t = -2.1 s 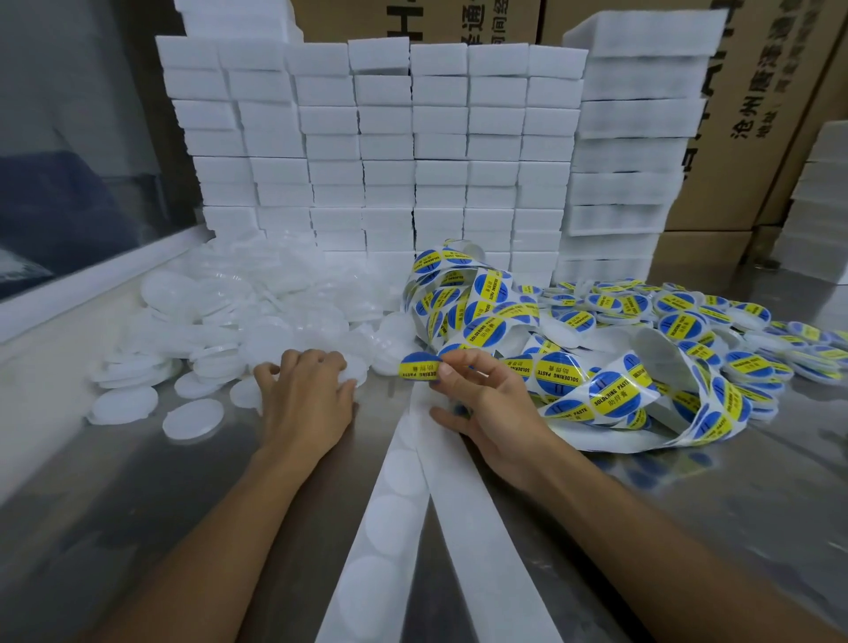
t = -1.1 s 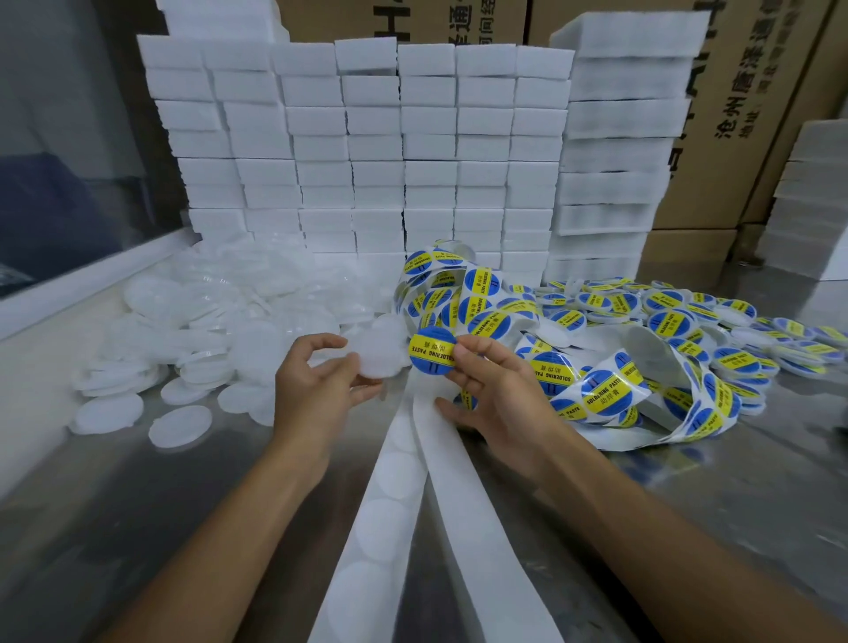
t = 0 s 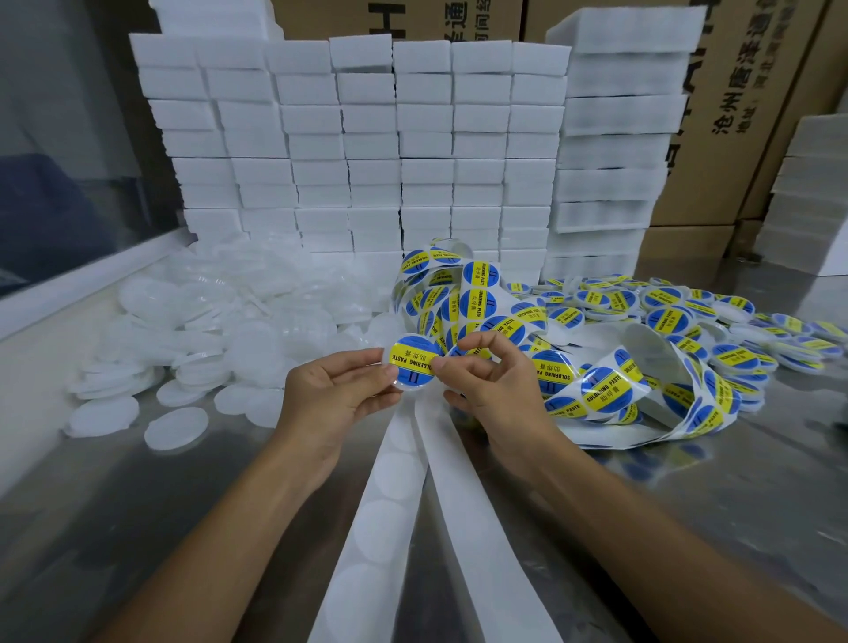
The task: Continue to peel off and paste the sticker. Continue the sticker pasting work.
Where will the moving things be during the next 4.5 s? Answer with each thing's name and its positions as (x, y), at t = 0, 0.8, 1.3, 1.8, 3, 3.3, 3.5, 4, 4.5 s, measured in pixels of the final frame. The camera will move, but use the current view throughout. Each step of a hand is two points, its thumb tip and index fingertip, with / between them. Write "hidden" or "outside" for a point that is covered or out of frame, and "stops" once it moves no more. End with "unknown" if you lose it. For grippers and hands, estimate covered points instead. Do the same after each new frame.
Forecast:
blue and yellow round sticker: (413, 359) (422, 360) (427, 362) (415, 367) (427, 377) (414, 384) (411, 383) hidden hidden
white plastic disc: (411, 362) (420, 362) (426, 364) (415, 367) (427, 377) (414, 384) (411, 383) hidden hidden
long tangled strip of stickers: (470, 321) (470, 321) (470, 321) (470, 321) (470, 321) (470, 321) (470, 321) (494, 326) (492, 326)
left hand: (395, 370)/(386, 354) (403, 374)/(399, 350) (403, 370)/(410, 347) (389, 358)/(399, 355) (407, 362)/(404, 360) (395, 355)/(397, 358) (389, 348)/(394, 353) (452, 411)/(413, 362) (435, 414)/(441, 386)
right hand: (433, 359)/(456, 348) (421, 364)/(428, 338) (414, 363)/(428, 353) (417, 375)/(420, 341) (421, 364)/(434, 351) (406, 391)/(416, 344) (392, 411)/(406, 349) (545, 274)/(561, 279) (596, 315)/(597, 318)

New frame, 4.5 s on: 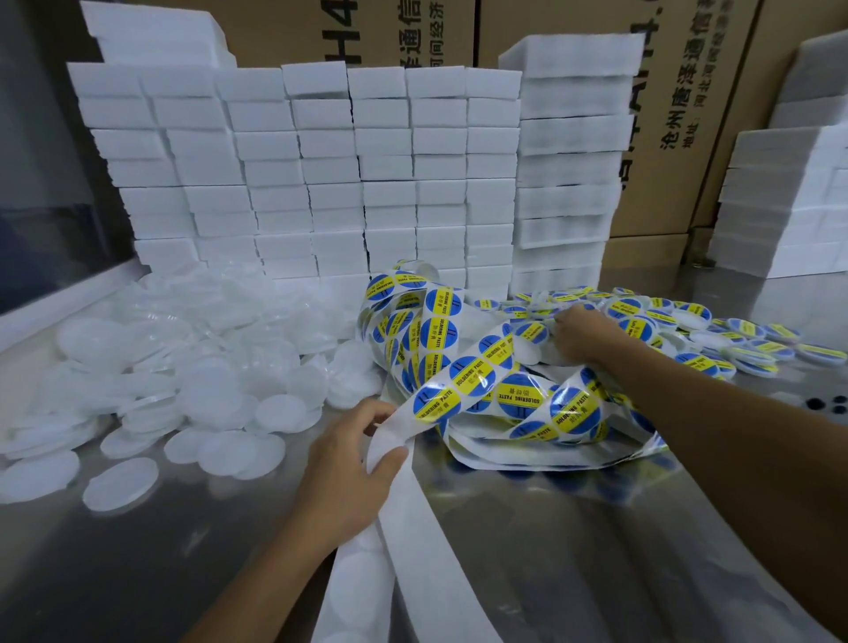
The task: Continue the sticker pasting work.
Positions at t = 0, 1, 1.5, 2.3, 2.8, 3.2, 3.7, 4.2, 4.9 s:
blue and yellow round sticker: (436, 403) (406, 381) (394, 372) (416, 372) (400, 353) (402, 373) (407, 365) (407, 348) (416, 346)
white plastic disc: (227, 453) (227, 453) (227, 453) (227, 453) (227, 453) (267, 450) (315, 447) (352, 409) (388, 393)
long tangled strip of stickers: (450, 358) (424, 346) (417, 350) (419, 347) (428, 343) (436, 347) stops
left hand: (403, 447)/(406, 419) (394, 411)/(398, 401) (387, 410)/(395, 390) (388, 412)/(387, 402) (387, 440)/(381, 443) (289, 433)/(275, 444) (355, 439)/(354, 440) (380, 419)/(355, 388) (376, 424)/(376, 396)
right hand: (562, 331)/(564, 333) (426, 376)/(426, 367) (395, 408)/(393, 378) (442, 358)/(443, 365) (424, 367)/(418, 362) (415, 386)/(418, 365) (421, 372)/(420, 373) (403, 393)/(414, 356) (406, 392)/(427, 357)

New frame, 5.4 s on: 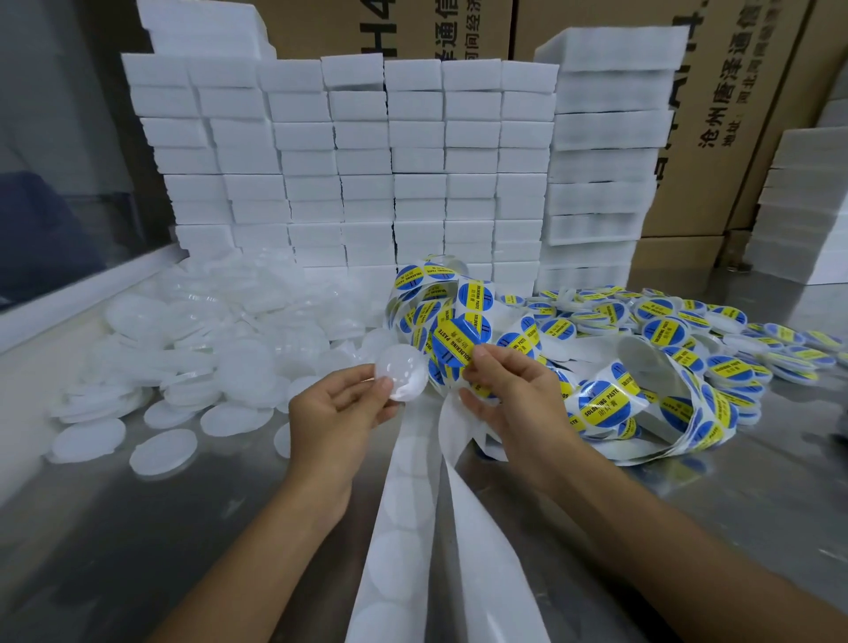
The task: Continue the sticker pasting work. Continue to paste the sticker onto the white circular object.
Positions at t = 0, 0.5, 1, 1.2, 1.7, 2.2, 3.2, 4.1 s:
blue and yellow round sticker: (454, 342) (424, 371) (432, 364) (422, 370) (416, 377) (425, 379) (434, 390) (427, 390)
white plastic disc: (401, 373) (411, 377) (391, 374) (409, 374) (414, 378) (424, 380) (435, 391) (429, 390)
left hand: (385, 381)/(379, 370) (399, 384)/(389, 373) (376, 384)/(368, 375) (394, 387)/(386, 375) (398, 391)/(390, 377) (413, 391)/(408, 376) (426, 403)/(433, 369) (414, 383)/(427, 370)
right hand: (470, 352)/(466, 355) (441, 374)/(442, 366) (449, 362)/(441, 371) (442, 368)/(435, 375) (435, 375)/(429, 379) (434, 373)/(439, 379) (427, 370)/(439, 376) (443, 369)/(436, 365)

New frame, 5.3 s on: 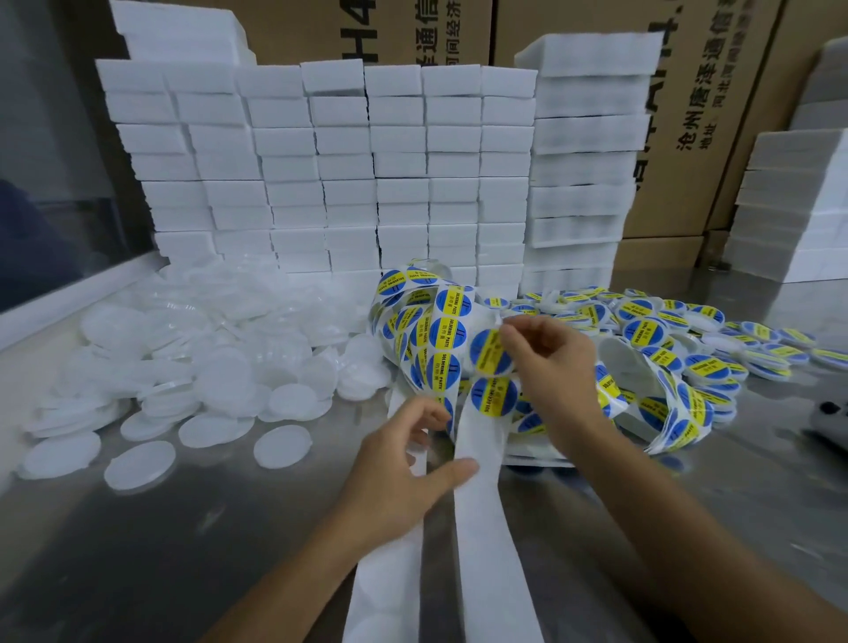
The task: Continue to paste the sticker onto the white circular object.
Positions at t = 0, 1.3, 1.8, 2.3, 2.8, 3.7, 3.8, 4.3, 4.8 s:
blue and yellow round sticker: (494, 395) (435, 409) (409, 399) (430, 401) (410, 374) (419, 375) stops
white plastic disc: (282, 447) (282, 447) (282, 447) (282, 447) (282, 447) (282, 447) (282, 447) (282, 447) (324, 426)
long tangled strip of stickers: (447, 345) (459, 346) (446, 344) (435, 347) (430, 339) (438, 337) stops
left hand: (478, 461)/(453, 415) (416, 435)/(419, 408) (407, 429)/(415, 411) (423, 435)/(427, 417) (388, 393)/(404, 393) (392, 423)/(401, 392) (387, 427)/(399, 396) (385, 396)/(375, 428) (344, 429)/(342, 441)
right hand: (503, 326)/(501, 320) (546, 295)/(539, 298) (421, 379)/(439, 369) (415, 423)/(416, 335) (405, 390)/(410, 373) (427, 384)/(430, 391) (436, 370)/(437, 377) (426, 380)/(430, 357) (435, 376)/(436, 359)

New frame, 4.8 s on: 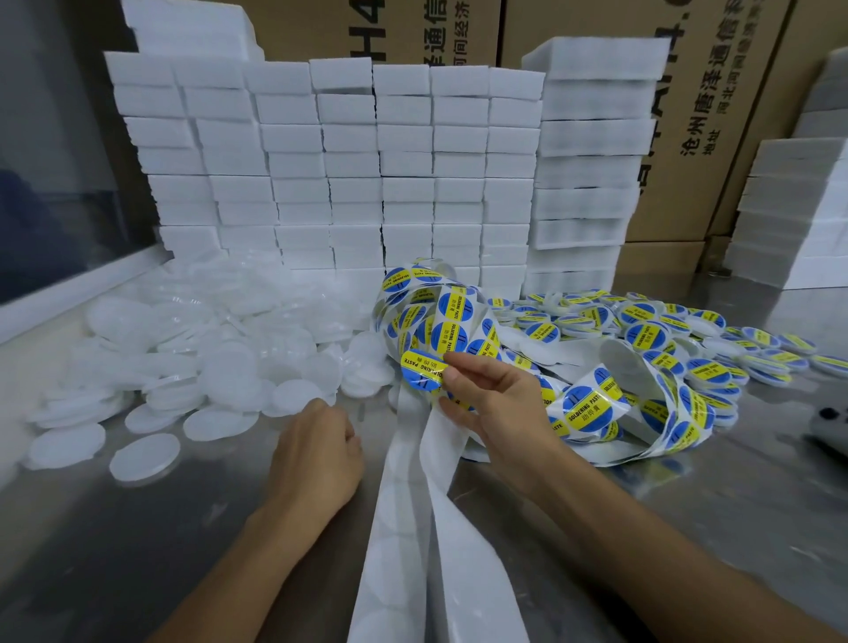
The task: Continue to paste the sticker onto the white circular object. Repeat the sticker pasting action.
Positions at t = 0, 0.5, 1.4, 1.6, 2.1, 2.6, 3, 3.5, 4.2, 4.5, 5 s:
blue and yellow round sticker: (424, 369) (425, 369) (404, 386) (403, 386) (403, 388) (406, 387) (411, 384) (420, 384) (419, 383) (426, 387) (423, 396)
white plastic disc: (329, 422) (369, 404) (400, 389) (400, 388) (402, 389) (405, 388) (409, 386) (419, 384) (418, 385) (427, 387) (424, 395)
left hand: (349, 426)/(346, 437) (335, 403)/(342, 392) (381, 395)/(377, 385) (382, 396)/(378, 386) (385, 394)/(378, 386) (388, 395)/(380, 384) (398, 394)/(388, 382) (405, 399)/(410, 367) (409, 406)/(414, 364) (407, 399)/(413, 370) (400, 392)/(417, 390)
right hand: (441, 374)/(443, 357) (440, 370)/(440, 366) (422, 382)/(422, 380) (423, 381)/(423, 379) (424, 384)/(424, 382) (422, 386)/(427, 379) (423, 382)/(431, 377) (439, 367)/(424, 393) (406, 391)/(413, 371) (413, 384)/(420, 357) (400, 413)/(411, 366)

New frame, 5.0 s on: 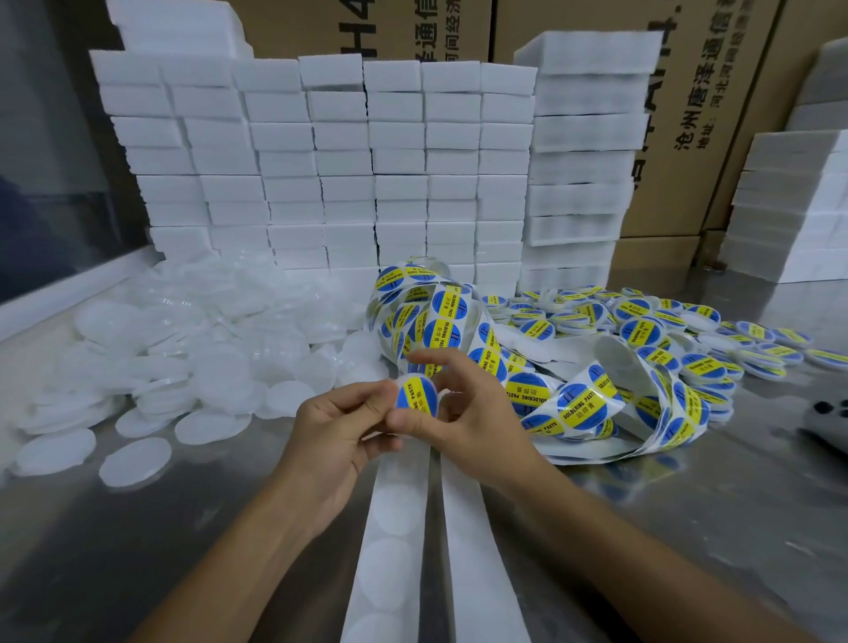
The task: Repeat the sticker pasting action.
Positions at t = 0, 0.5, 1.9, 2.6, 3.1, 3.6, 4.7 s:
blue and yellow round sticker: (415, 396) (471, 376) (530, 307) hidden hidden hidden hidden
white plastic disc: (415, 396) (471, 376) (530, 307) hidden hidden hidden hidden
blue and yellow round sticker: hidden (478, 416) (391, 413) (411, 396) (406, 394) (403, 385) (450, 352)
left hand: (392, 393)/(409, 390) (424, 406)/(418, 390) (382, 413)/(396, 402) (399, 399)/(404, 407) (396, 388)/(403, 405) (400, 402)/(417, 388) (284, 402)/(211, 374)
right hand: (392, 414)/(404, 366) (491, 343)/(474, 346) (545, 307)/(543, 296) (586, 300)/(576, 291) (421, 380)/(417, 370) (410, 398)/(412, 367) (470, 343)/(442, 379)

